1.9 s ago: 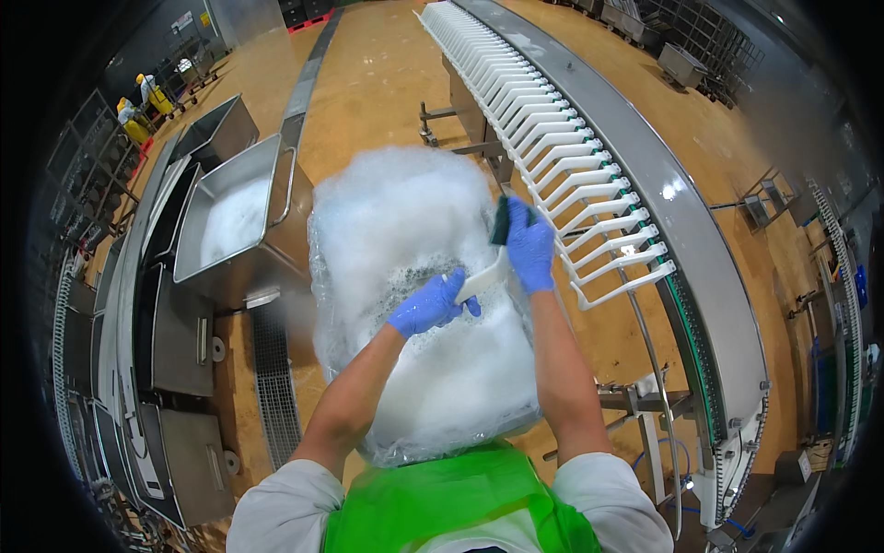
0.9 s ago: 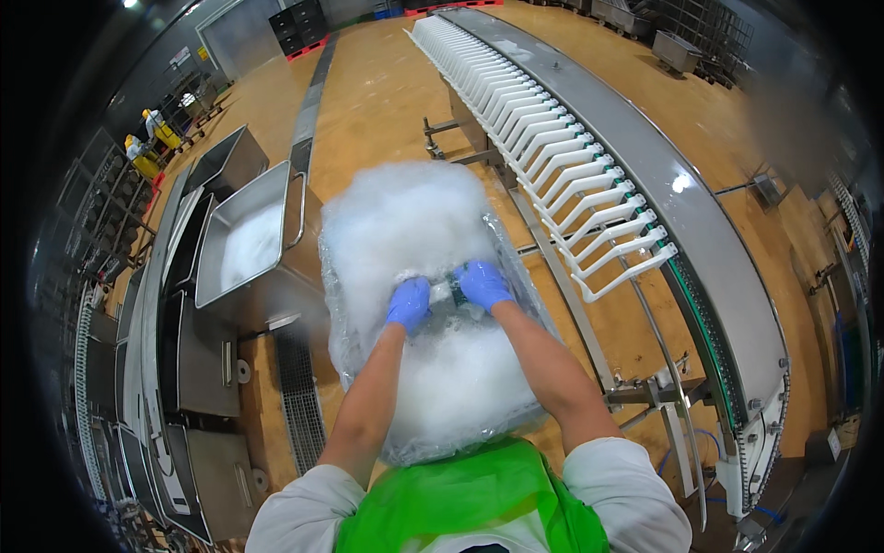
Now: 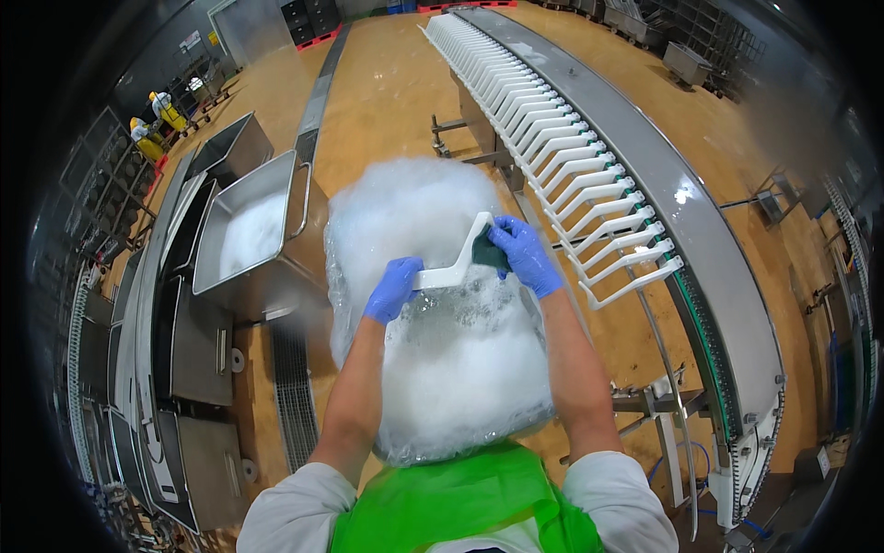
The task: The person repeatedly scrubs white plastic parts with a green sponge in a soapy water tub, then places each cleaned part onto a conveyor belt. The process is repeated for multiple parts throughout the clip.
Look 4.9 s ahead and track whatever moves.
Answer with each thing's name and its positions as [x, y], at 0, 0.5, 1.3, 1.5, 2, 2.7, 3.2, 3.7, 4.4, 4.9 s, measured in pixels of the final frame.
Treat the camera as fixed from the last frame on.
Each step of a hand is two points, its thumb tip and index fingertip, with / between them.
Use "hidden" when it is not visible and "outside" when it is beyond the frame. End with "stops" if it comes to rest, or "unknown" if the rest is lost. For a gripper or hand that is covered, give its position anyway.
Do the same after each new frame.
green scouring sponge: [488, 250] [471, 253] [464, 311] [475, 269] [462, 258] [453, 264] [461, 287] [470, 261] [468, 267] [463, 261]
white angled plastic part: [457, 272] [438, 251] [449, 279] [437, 263] [443, 266] [434, 273] [425, 301] [433, 310] [439, 314] [435, 320]
left hand: [417, 261]/[423, 274] [390, 241]/[425, 246] [442, 298]/[440, 297] [435, 279]/[442, 277] [451, 271]/[457, 270] [448, 279]/[454, 279] [432, 261]/[440, 265] [453, 261]/[458, 273] [455, 265]/[460, 271] [461, 273]/[464, 283]
right hand: [491, 230]/[487, 232] [477, 234]/[472, 231] [468, 320]/[465, 315] [478, 261]/[472, 255] [452, 247]/[448, 254] [448, 249]/[443, 259] [465, 288]/[463, 288] [460, 257]/[454, 262] [459, 258]/[462, 260] [460, 249]/[456, 253]

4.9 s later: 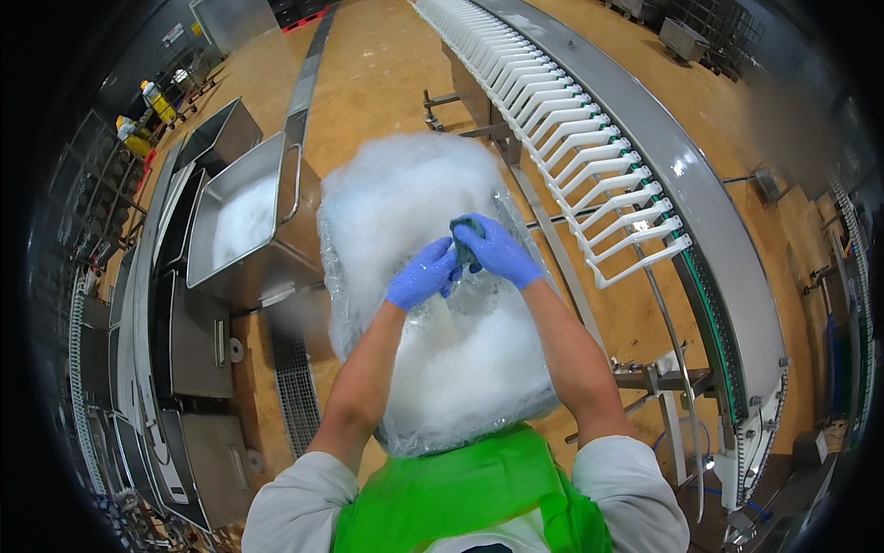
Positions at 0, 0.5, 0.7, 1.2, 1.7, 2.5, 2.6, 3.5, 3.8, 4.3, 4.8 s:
green scouring sponge: [466, 239] [476, 225] [464, 239] [471, 254] [474, 275] [468, 237] [468, 238] [469, 234] [475, 236] [468, 231] [460, 283]
white angled plastic part: [438, 301] [444, 302] [437, 298] [418, 267] [417, 273] [417, 283] [410, 274] [424, 252] [429, 253] [444, 248] [426, 274]
left hand: [464, 251]/[467, 262] [470, 255]/[473, 261] [457, 249]/[462, 250] [458, 260]/[454, 255] [450, 275]/[443, 263] [469, 270]/[463, 258] [460, 267]/[457, 252] [473, 263]/[457, 258] [472, 253]/[461, 265] [465, 251]/[464, 259] [424, 216]/[441, 233]
right hand: [462, 226]/[457, 230] [473, 211]/[459, 218] [462, 223]/[453, 226] [463, 235]/[462, 245] [481, 269]/[483, 261] [465, 229]/[466, 229] [464, 230]/[460, 232] [466, 231]/[462, 243] [465, 233]/[456, 240] [460, 225]/[454, 237] [464, 277]/[464, 273]

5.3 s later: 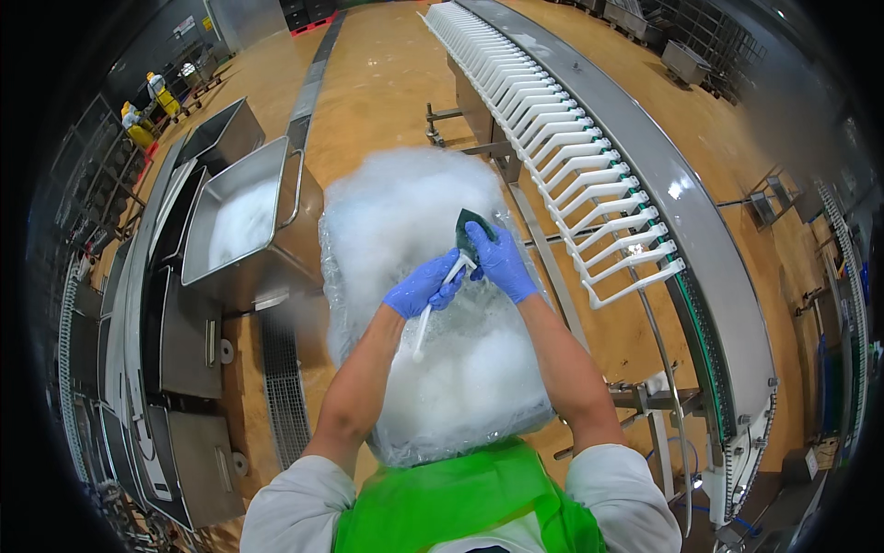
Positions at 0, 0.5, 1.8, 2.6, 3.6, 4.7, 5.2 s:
green scouring sponge: [471, 231] [491, 226] [463, 249] [469, 257] [459, 302] [486, 241] [458, 263]
left hand: [453, 251]/[459, 277] [445, 241]/[452, 267] [455, 251]/[444, 257] [461, 256]/[451, 258] [443, 256]/[445, 261] [448, 250]/[458, 267] [454, 254]/[464, 256]
right hand: [465, 234]/[460, 233] [486, 225]/[490, 226] [460, 258]/[456, 246] [466, 263]/[461, 255] [468, 306]/[466, 304] [484, 233]/[477, 238] [456, 253]/[455, 248]

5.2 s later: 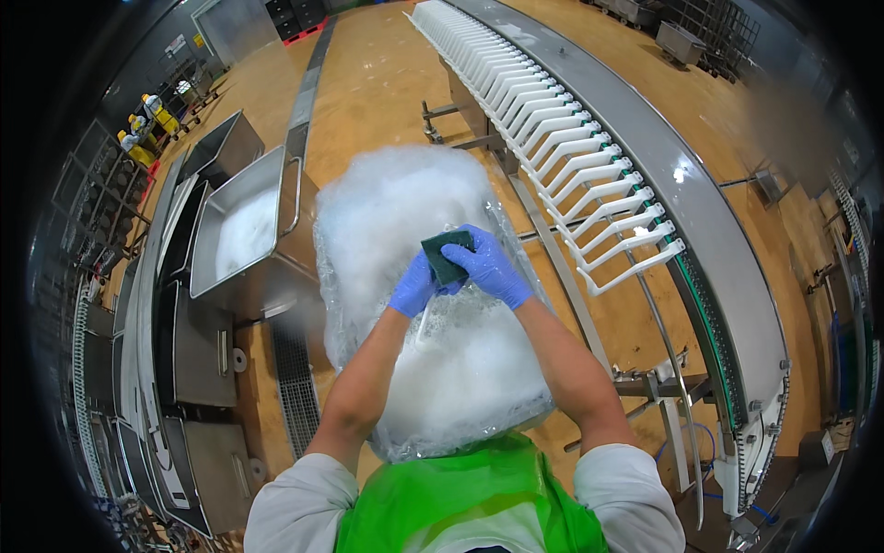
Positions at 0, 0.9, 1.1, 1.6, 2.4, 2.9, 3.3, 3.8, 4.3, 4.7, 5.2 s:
green scouring sponge: [447, 257] [468, 231] [467, 260] [425, 315] [450, 275] [452, 274] [453, 273] [454, 272] [518, 273] [589, 274] [637, 268]
white angled plastic part: [428, 301] [430, 316] [425, 302] [416, 296] [425, 257] [645, 270] [637, 280] [648, 287] stops
left hand: [446, 248]/[456, 250] [449, 248]/[445, 273] [425, 238]/[432, 256] [401, 222]/[414, 243] [420, 177]/[442, 186] [674, 271]/[686, 247] [667, 276]/[682, 259] [456, 243]/[458, 237] [427, 303]/[423, 298] [400, 334]/[401, 330] [409, 322]/[410, 321]
right hand: [444, 247]/[444, 242] [465, 223]/[449, 237] [469, 266]/[465, 261] [414, 332]/[437, 328] [441, 287]/[454, 296] [450, 298]/[447, 288] [459, 300]/[456, 292] [458, 294]/[457, 289] [476, 294]/[475, 289] [587, 277]/[586, 270] [634, 272]/[633, 266]

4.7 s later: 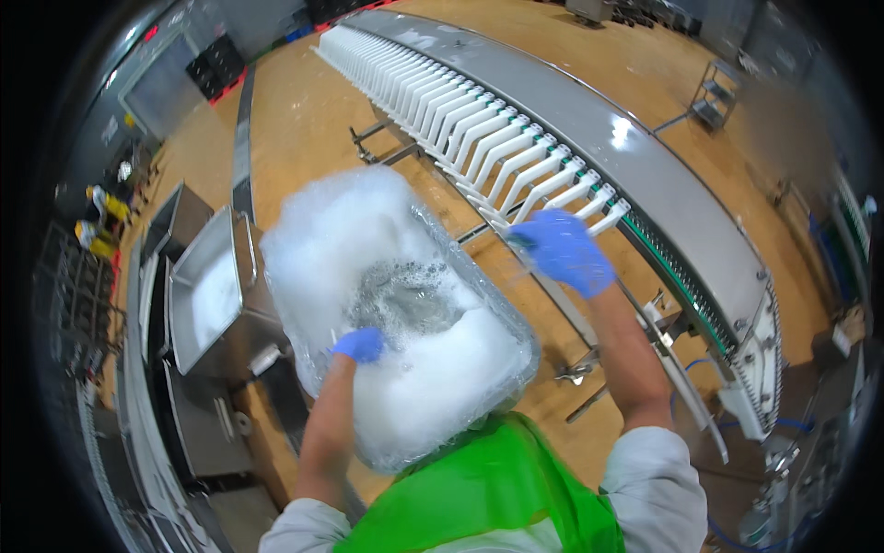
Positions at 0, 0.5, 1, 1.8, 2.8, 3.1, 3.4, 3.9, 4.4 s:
green scouring sponge: [524, 245] [574, 225] [572, 222] hidden hidden hidden [369, 324] [385, 277] [396, 247]
white angled plastic part: hidden [332, 338] [360, 299] [382, 270] [364, 268] [358, 267] [363, 294] [359, 285] [377, 264]
left hand: [373, 352]/[374, 349] [376, 338]/[378, 337] [349, 300]/[345, 301] [374, 270]/[384, 265] [362, 262]/[372, 254] [364, 258]/[373, 262] [336, 267]/[343, 263] [340, 258]/[345, 264] [379, 257]/[393, 255]
right hand: [521, 248]/[520, 242] [571, 231]/[569, 225] [570, 218]/[567, 212] [383, 278]/[374, 262] [367, 301]/[359, 273] [383, 297]/[366, 271] [382, 340]/[383, 327] [376, 262]/[381, 277] [390, 258]/[391, 246]

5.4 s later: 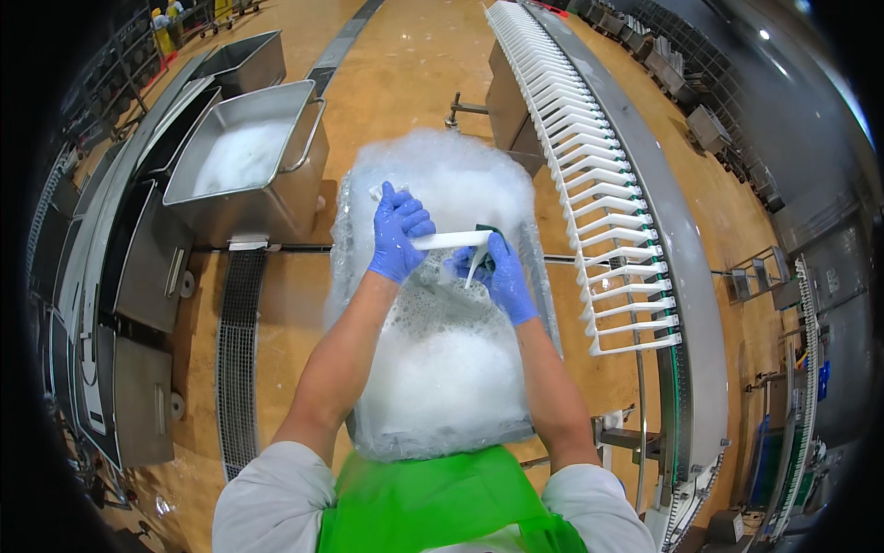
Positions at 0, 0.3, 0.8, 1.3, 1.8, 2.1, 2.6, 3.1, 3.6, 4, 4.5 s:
green scouring sponge: [486, 246] [482, 263] [453, 321] [457, 288] [476, 278] [473, 277] [453, 296] [468, 279] [442, 304] [457, 285] [462, 302]
white angled plastic part: [431, 242] [438, 259] [411, 299] [423, 263] [437, 264] [438, 266] [434, 277] [409, 266] [416, 271] [421, 271] [450, 286]
left hand: [384, 181]/[393, 204] [410, 198]/[435, 221] [435, 260]/[411, 259] [415, 216]/[422, 232] [423, 211]/[429, 228] [424, 212]/[431, 230] [408, 224]/[426, 238] [358, 204]/[392, 236] [369, 206]/[401, 230] [367, 208]/[402, 238] [473, 244]/[469, 242]
right hand: [495, 233]/[471, 237] [462, 257]/[453, 259] [447, 328]/[452, 320] [455, 284]/[453, 275] [475, 259]/[462, 265] [472, 261]/[457, 267] [452, 273]/[435, 270] [465, 262]/[457, 257] [434, 294]/[425, 289] [458, 265]/[448, 265] [476, 260]/[451, 255]

